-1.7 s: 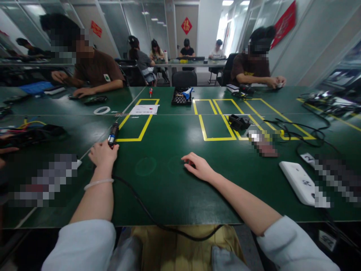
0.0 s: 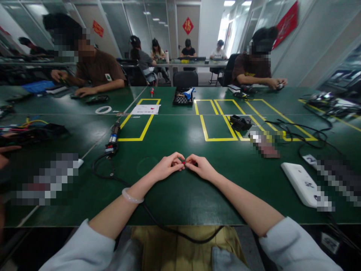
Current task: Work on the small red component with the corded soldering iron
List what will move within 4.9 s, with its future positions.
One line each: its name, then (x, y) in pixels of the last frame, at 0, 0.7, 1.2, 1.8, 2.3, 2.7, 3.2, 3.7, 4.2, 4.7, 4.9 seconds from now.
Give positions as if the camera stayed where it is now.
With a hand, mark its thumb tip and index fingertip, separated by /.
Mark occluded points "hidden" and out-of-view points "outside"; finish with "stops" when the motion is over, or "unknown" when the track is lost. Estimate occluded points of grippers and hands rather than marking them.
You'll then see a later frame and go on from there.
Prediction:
black corded soldering iron tool with blue label: (113, 139) (113, 139) (113, 138) (129, 137) (177, 143) (183, 147) (183, 146) (177, 141) (118, 136) (110, 135) (110, 138)
small red component: (184, 162) (184, 163) (183, 164) (184, 163) (185, 160) (184, 161) (182, 160) hidden hidden hidden (136, 139)
left hand: (184, 166)/(185, 161) (175, 154)/(176, 153) (122, 147)/(110, 144) (138, 149)/(130, 143) (177, 161)/(176, 146) (182, 165)/(183, 149) (185, 165)/(183, 149) (175, 156)/(174, 143) (124, 145)/(116, 141) (116, 144)/(111, 146) (137, 140)/(137, 139)

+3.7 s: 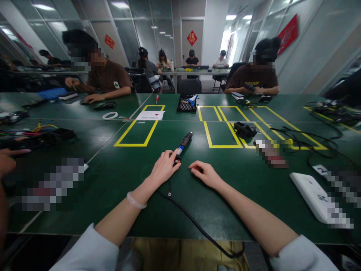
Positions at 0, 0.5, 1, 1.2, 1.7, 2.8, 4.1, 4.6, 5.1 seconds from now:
black corded soldering iron tool with blue label: (182, 148) (124, 142) (117, 141) (117, 144) (117, 144) (117, 144) (117, 143) (143, 143) (184, 151)
small red component: hidden hidden hidden (141, 145) (188, 171) (189, 169) (187, 172) (190, 169) (191, 166)
left hand: (179, 163)/(178, 150) (129, 150)/(122, 146) (122, 149)/(116, 151) (142, 146)/(142, 145) (189, 173)/(192, 167) (189, 172)/(190, 169) (126, 153)/(115, 151) (150, 155)/(143, 148) (183, 168)/(182, 153)

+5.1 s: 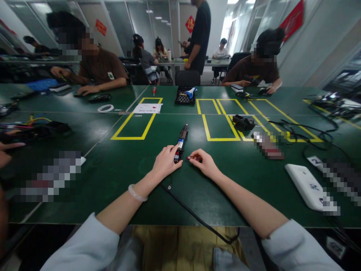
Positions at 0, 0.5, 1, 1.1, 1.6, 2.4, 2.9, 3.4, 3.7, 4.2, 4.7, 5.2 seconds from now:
black corded soldering iron tool with blue label: (181, 143) (188, 148) (189, 148) (189, 148) (176, 141) (120, 134) stops
small red component: (188, 158) (188, 162) (186, 160) (186, 160) hidden hidden (158, 145) (186, 164) stops
left hand: (181, 161)/(180, 146) (185, 167)/(188, 151) (189, 165)/(188, 149) (189, 164)/(188, 149) (174, 154)/(172, 141) (126, 144)/(116, 140) (158, 144)/(159, 142) (186, 164)/(190, 158) (187, 165)/(188, 160) (185, 164)/(187, 161) (187, 165)/(188, 162) (171, 149)/(172, 144)
right hand: (190, 160)/(191, 158) (189, 164)/(189, 163) (189, 163)/(188, 163) (189, 162)/(188, 163) (192, 162)/(188, 160) (190, 161)/(188, 160) (190, 162)/(188, 162) (187, 167)/(186, 164) stops

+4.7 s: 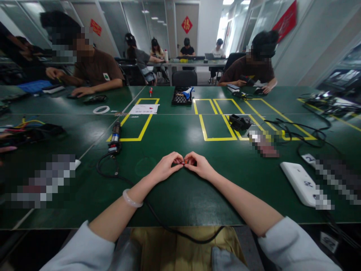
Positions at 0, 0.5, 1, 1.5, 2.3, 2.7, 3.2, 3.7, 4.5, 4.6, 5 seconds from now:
black corded soldering iron tool with blue label: (115, 138) (115, 138) (115, 136) (118, 136) (182, 146) (187, 150) (188, 149) (160, 137) (115, 136) stops
left hand: (183, 166)/(184, 163) (167, 149)/(168, 144) (124, 145)/(114, 143) (128, 147)/(118, 142) (178, 163)/(180, 148) (184, 168)/(187, 151) (185, 164)/(186, 149) (158, 149)/(154, 138) (124, 145)/(111, 140) (124, 146)/(111, 140) (123, 145)/(118, 146)

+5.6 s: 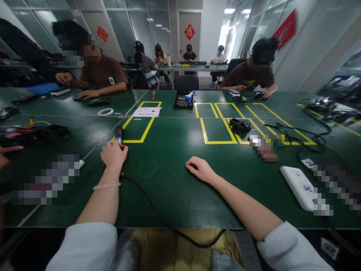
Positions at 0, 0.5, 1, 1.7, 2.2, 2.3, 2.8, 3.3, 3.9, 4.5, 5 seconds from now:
small red component: hidden hidden hidden (164, 145) (185, 162) stops
left hand: (127, 147)/(121, 147) (127, 147)/(121, 147) (127, 146)/(122, 146) (161, 146)/(163, 144) (184, 165)/(186, 159) (184, 165)/(185, 161) stops

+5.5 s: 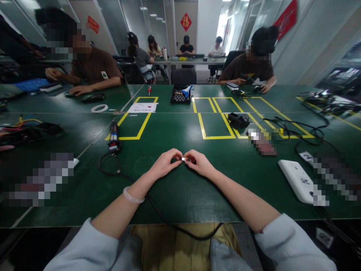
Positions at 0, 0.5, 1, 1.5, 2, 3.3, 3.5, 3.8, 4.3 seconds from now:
black corded soldering iron tool with blue label: (113, 136) (113, 136) (113, 136) (113, 136) (113, 136) (180, 146) (181, 146) (184, 147) (185, 146)
left hand: (182, 162)/(184, 158) (182, 162)/(183, 159) (184, 162)/(186, 158) (183, 160)/(184, 158) (132, 140)/(121, 135) (180, 161)/(178, 145) unknown

